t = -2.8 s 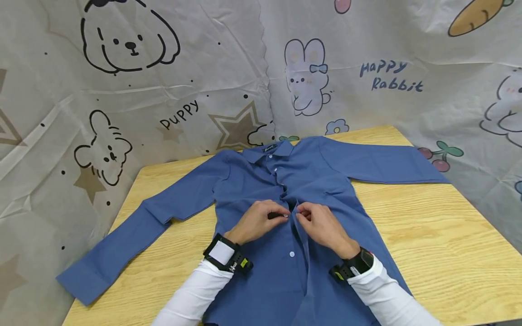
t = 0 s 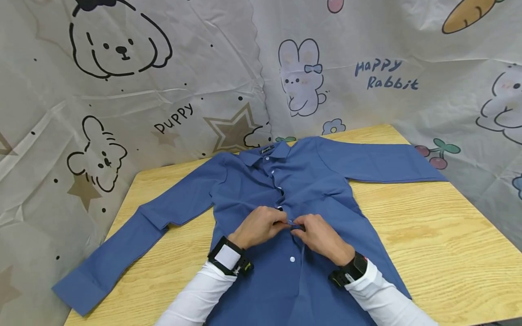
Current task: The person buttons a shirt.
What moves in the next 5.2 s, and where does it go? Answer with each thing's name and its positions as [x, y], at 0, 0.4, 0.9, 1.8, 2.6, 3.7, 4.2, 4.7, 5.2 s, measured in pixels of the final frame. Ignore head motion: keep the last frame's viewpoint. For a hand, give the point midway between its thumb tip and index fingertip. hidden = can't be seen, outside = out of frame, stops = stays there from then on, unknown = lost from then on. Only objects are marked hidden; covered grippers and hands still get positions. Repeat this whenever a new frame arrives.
left hand: [281, 225] [279, 223] [275, 222] [275, 216] [279, 212] [277, 216] [273, 216] [273, 243] [278, 251]
right hand: [285, 227] [287, 226] [286, 224] [283, 222] [287, 215] [287, 218] [288, 219] [285, 228] [282, 248]

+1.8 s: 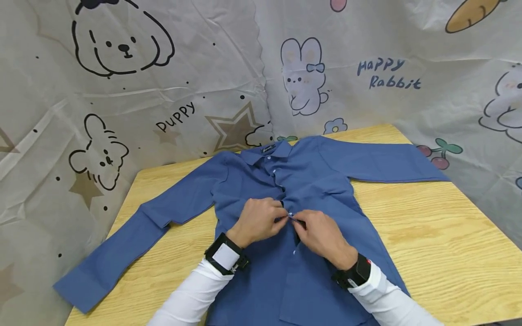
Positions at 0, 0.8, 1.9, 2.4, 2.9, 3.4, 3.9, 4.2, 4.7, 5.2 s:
left hand: [277, 215] [281, 211] [279, 215] [275, 215] [275, 242] [280, 250] [281, 253] [281, 253] [278, 248] [276, 239]
right hand: [285, 221] [289, 214] [288, 217] [289, 218] [287, 227] [284, 247] [285, 257] [285, 256] [294, 251] [296, 238]

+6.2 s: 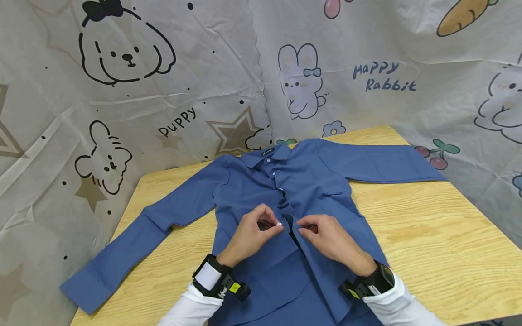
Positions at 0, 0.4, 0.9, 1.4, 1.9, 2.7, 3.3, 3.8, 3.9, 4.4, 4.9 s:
left hand: [273, 223] [282, 228] [288, 230] [290, 231] [289, 232] [291, 233] [285, 238] [285, 238] [284, 237] [279, 235] [276, 233]
right hand: [291, 226] [289, 222] [288, 222] [286, 224] [286, 225] [286, 224] [284, 230] [285, 232] stops

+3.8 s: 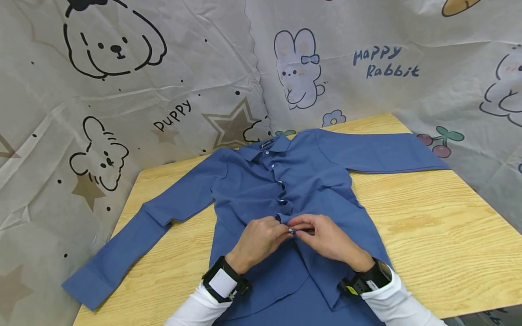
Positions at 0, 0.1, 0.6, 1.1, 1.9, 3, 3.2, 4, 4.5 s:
left hand: [284, 232] [282, 231] [278, 230] [274, 228] [275, 225] [273, 229] [265, 219] [258, 285] [260, 286]
right hand: [284, 226] [285, 226] [286, 230] [283, 229] [278, 224] [281, 229] [286, 222] [305, 253] [296, 252]

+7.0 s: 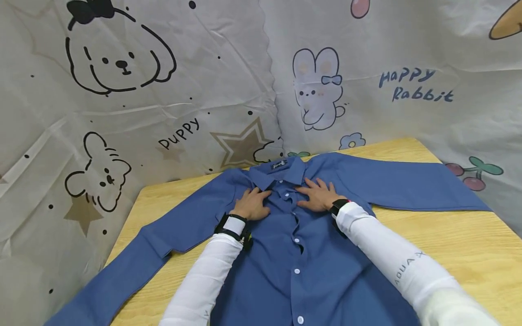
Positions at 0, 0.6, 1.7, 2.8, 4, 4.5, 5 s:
left hand: [263, 198] [265, 196] [264, 197] [258, 289] [288, 254] [283, 261] [254, 303]
right hand: [288, 193] [294, 191] [293, 188] [327, 259] [335, 300] [348, 316] [332, 310]

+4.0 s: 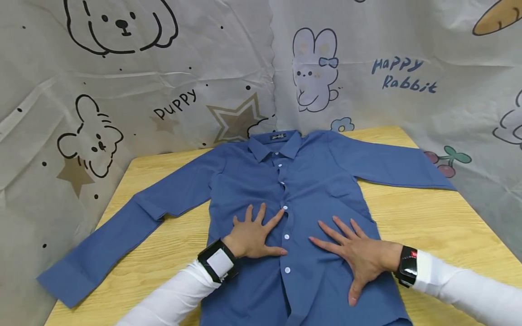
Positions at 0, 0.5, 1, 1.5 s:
left hand: [278, 225] [273, 231] [245, 266] [252, 235]
right hand: [319, 263] [329, 276] [316, 271] [311, 248]

